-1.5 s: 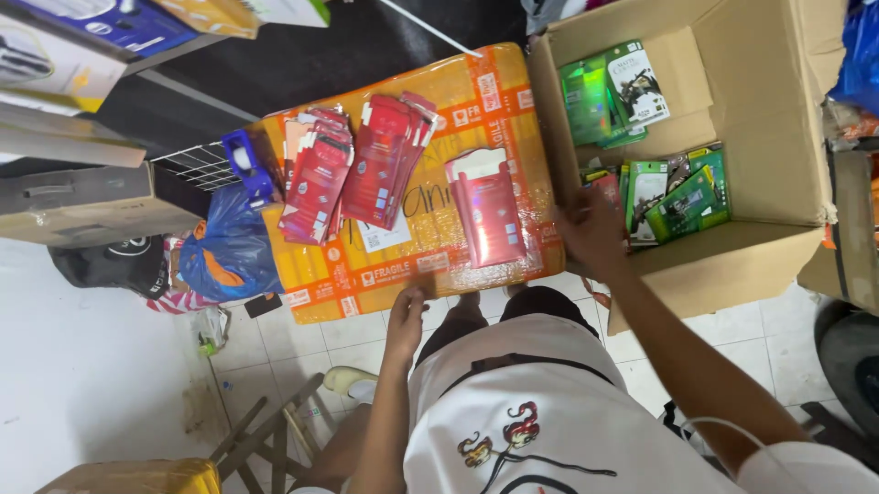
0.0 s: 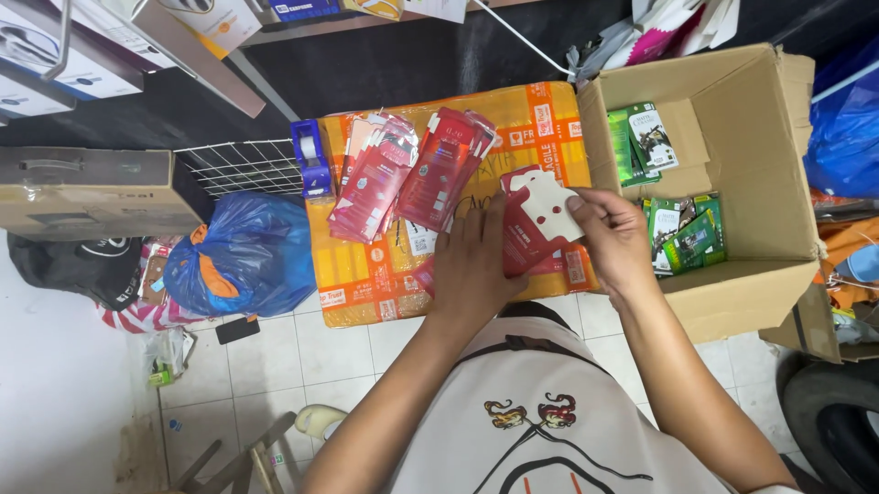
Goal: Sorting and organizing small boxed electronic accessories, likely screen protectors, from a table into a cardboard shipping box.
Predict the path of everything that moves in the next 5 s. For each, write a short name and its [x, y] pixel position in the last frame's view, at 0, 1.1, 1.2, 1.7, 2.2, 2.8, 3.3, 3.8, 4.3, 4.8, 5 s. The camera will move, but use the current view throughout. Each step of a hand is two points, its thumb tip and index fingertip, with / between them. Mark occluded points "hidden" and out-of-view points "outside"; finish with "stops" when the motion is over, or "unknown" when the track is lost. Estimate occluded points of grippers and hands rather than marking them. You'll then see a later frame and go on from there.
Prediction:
red screen protector pack: [515, 233] [516, 244] [516, 242] [534, 247] [543, 224] [671, 201] [653, 223] stops
red screen protector pack: hidden [533, 186] [533, 186] [533, 186] [533, 186] [533, 186] [533, 186] [565, 192] [632, 204] [643, 216] [651, 214]
left hand: [521, 281]/[497, 193] [535, 274]/[517, 194] [536, 273]/[519, 194] [547, 281]/[550, 224] [554, 265]/[553, 201] [511, 232]/[514, 228] [512, 248]/[501, 242] [609, 205]/[532, 184] [643, 231]/[615, 164] [659, 242]/[638, 172] [667, 244]/[653, 172]
right hand: [574, 204]/[569, 192] [556, 229]/[553, 212] [556, 229]/[554, 212] [567, 234]/[552, 195] [561, 234]/[557, 210] [671, 222]/[697, 196] [587, 213]/[597, 199] [568, 232]/[573, 221] [645, 185]/[622, 176] [642, 211]/[630, 190] [649, 213]/[633, 184]

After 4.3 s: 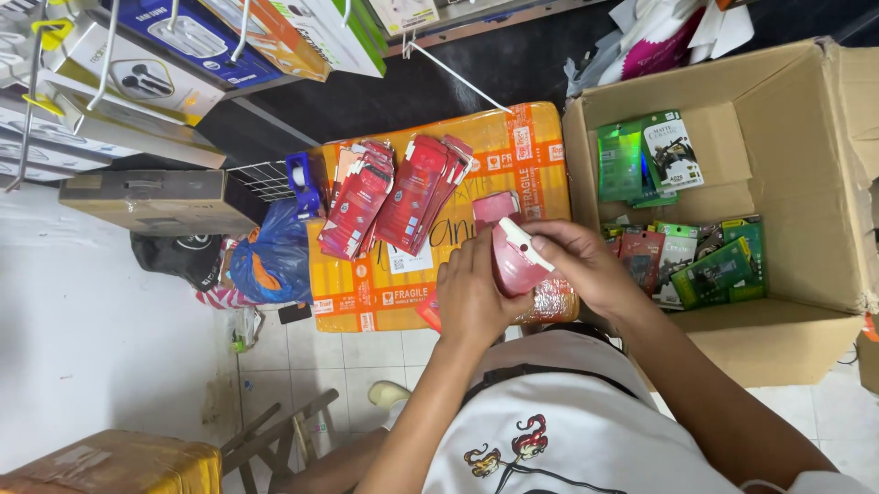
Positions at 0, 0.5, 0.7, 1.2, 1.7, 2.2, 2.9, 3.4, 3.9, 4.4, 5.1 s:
red screen protector pack: [505, 266] [495, 284] [499, 283] [504, 284] [657, 263] stops
red screen protector pack: [494, 209] [494, 209] [494, 209] [494, 209] [494, 209] [486, 230] [159, 317] [113, 374] [182, 348] [293, 319] [466, 267]
left hand: [527, 292]/[490, 226] [527, 309]/[484, 243] [529, 313]/[488, 245] [499, 268]/[492, 232] [458, 298]/[462, 292] [423, 299]/[432, 290] [387, 301]/[349, 239] [350, 330]/[311, 264] [343, 329]/[293, 258] [417, 302]/[386, 221] [502, 296]/[475, 202]
right hand: [538, 245]/[523, 231] [522, 273]/[516, 250] [526, 277]/[518, 244] [518, 288]/[514, 246] [665, 268]/[719, 244] [504, 262]/[526, 242] [381, 301]/[384, 242] [333, 326]/[334, 290] [389, 279]/[395, 260] [428, 273]/[427, 257] [537, 244]/[529, 223]

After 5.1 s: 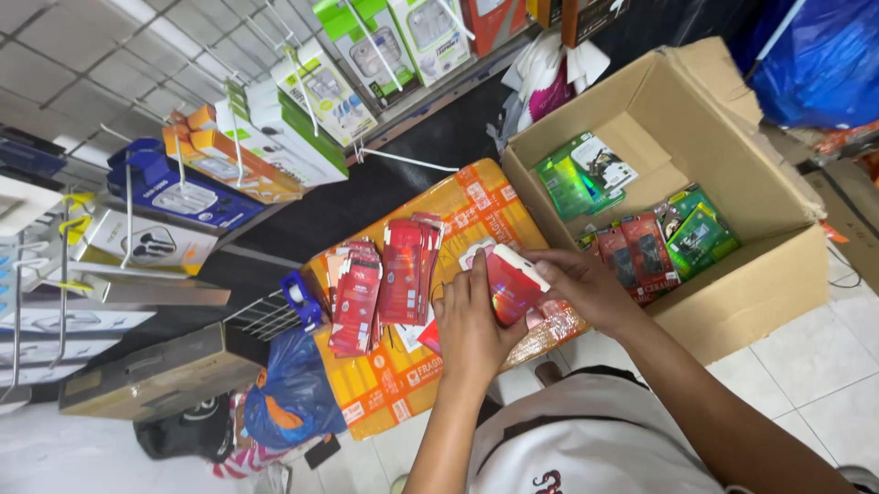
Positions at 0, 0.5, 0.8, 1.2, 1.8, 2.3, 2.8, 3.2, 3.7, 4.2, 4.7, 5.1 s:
red screen protector pack: [503, 291] [502, 277] [518, 271] [528, 265] [546, 262] [565, 254] [651, 217] [634, 263] stops
red screen protector pack: [482, 283] [482, 283] [482, 283] [482, 283] [482, 283] [482, 283] [482, 283] [482, 283] [500, 287] [466, 300] [463, 309] [467, 320]
left hand: [531, 323]/[477, 250] [531, 308]/[482, 238] [539, 307]/[504, 231] [563, 301]/[498, 235] [557, 273]/[545, 244] [566, 277]/[562, 250] [512, 303]/[520, 290] [465, 336]/[470, 329] [463, 341]/[461, 333] [495, 317]/[440, 287] [495, 325]/[440, 286] [497, 338]/[442, 291]
right hand: [540, 268]/[524, 256] [528, 272]/[522, 250] [544, 267]/[523, 244] [557, 295]/[540, 250] [555, 322]/[549, 262] [566, 309]/[570, 250] [656, 235]/[659, 215] [551, 290]/[561, 267] [522, 306]/[532, 294] [506, 318]/[503, 270] [491, 302]/[476, 284] [494, 300]/[485, 284]

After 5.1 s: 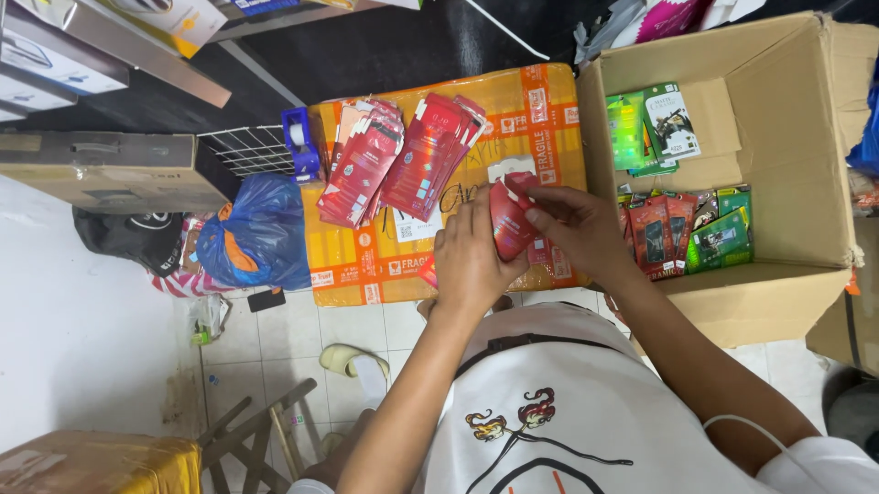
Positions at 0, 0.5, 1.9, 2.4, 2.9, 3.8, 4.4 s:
red screen protector pack: [500, 226] [507, 232] [669, 217] [656, 223] stops
red screen protector pack: [516, 169] [516, 169] [516, 169] [532, 199] [467, 211] [352, 238] [374, 256]
left hand: [522, 256]/[483, 185] [528, 262]/[493, 186] [473, 244]/[481, 243] [410, 244]/[487, 232] [509, 238]/[450, 202] [454, 258]/[413, 189] [449, 281]/[422, 206]
right hand: [533, 215]/[528, 194] [538, 219]/[539, 191] [693, 206]/[716, 192] [526, 243]/[555, 204] [504, 262]/[512, 242] [481, 229]/[484, 199] [479, 244]/[470, 222]

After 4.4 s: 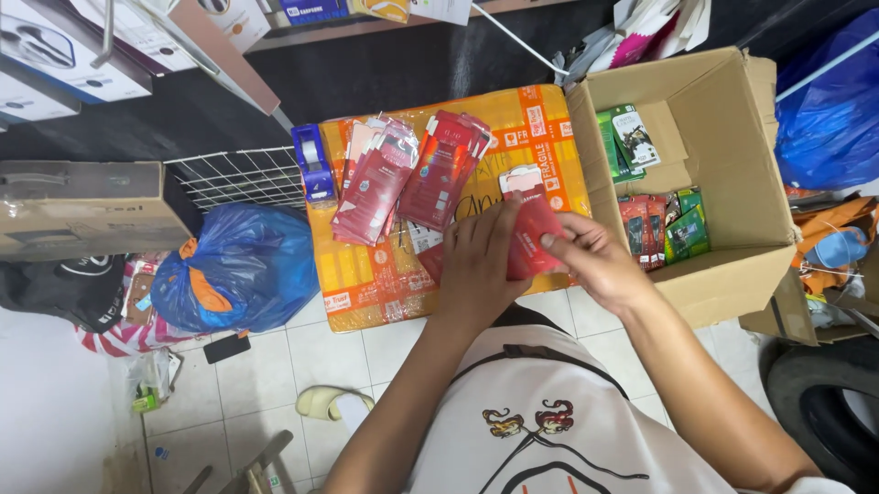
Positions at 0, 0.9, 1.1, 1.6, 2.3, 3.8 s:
red screen protector pack: [519, 240] [574, 212] [567, 213] [630, 177] [647, 229] [647, 229]
red Ceramics screen protector pack: [523, 184] [523, 184] [523, 184] [523, 184] [542, 208] [470, 227]
left hand: [529, 277]/[521, 202] [541, 216]/[545, 212] [540, 214]/[543, 209] [514, 230]/[516, 233] [505, 261]/[504, 261] [495, 251]/[456, 191]
right hand: [551, 241]/[535, 223] [565, 241]/[572, 206] [567, 232]/[560, 219] [637, 194]/[641, 175] [555, 224]/[573, 197] [499, 237]/[488, 214]

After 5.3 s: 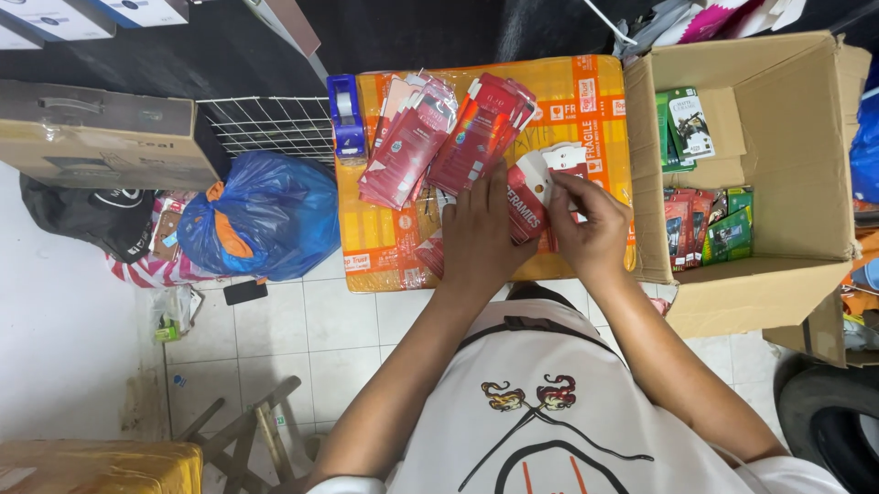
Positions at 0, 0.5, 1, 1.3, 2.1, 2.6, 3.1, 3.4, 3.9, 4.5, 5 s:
red Ceramics screen protector pack: [511, 213] [519, 217] [512, 218] [513, 212] [515, 220] [523, 228] [545, 215] [576, 226] [734, 215] [715, 223] [715, 223]
red Ceramics screen protector pack: [567, 167] [567, 167] [567, 167] [567, 167] [567, 167] [567, 167] [567, 167] [567, 167] [567, 167] [575, 205] [578, 192]
left hand: [535, 242]/[499, 163] [541, 249]/[508, 171] [538, 242]/[501, 169] [539, 244]/[504, 168] [538, 250]/[512, 170] [534, 263]/[523, 181] [561, 252]/[549, 178] [549, 203]/[555, 209] [523, 248]/[521, 242] [514, 270]/[508, 266] [651, 199]/[568, 157]
right hand: [556, 189]/[557, 175] [564, 185]/[568, 181] [536, 210]/[539, 197] [538, 209]/[542, 197] [544, 208]/[545, 176] [557, 218]/[542, 206] [572, 210]/[551, 203] [581, 230]/[579, 206] [729, 219]/[761, 204] [581, 225]/[601, 196] [585, 230]/[584, 207]

